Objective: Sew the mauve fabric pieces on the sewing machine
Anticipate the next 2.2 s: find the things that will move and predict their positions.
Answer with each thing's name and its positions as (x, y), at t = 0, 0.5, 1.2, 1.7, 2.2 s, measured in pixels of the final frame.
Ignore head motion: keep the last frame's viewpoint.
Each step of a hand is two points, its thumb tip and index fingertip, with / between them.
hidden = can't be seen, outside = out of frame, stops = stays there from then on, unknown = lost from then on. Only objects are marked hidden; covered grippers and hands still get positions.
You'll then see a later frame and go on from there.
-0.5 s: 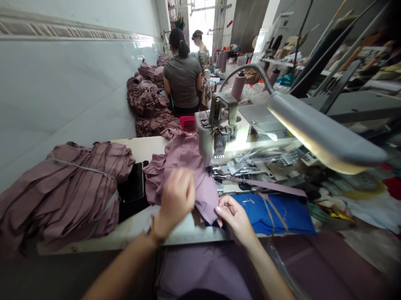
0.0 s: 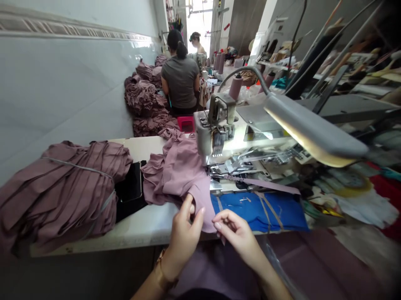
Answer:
mauve fabric piece: (188, 177) (187, 166) (184, 156) (184, 152) (184, 152)
left hand: (201, 207)/(196, 193) (206, 187)/(206, 187) (184, 161)/(182, 155) (76, 199)/(7, 204) outside
right hand: (215, 220)/(215, 222) (219, 196)/(212, 188) (212, 201)/(206, 192) (216, 233)/(210, 232) (207, 240)/(202, 239)

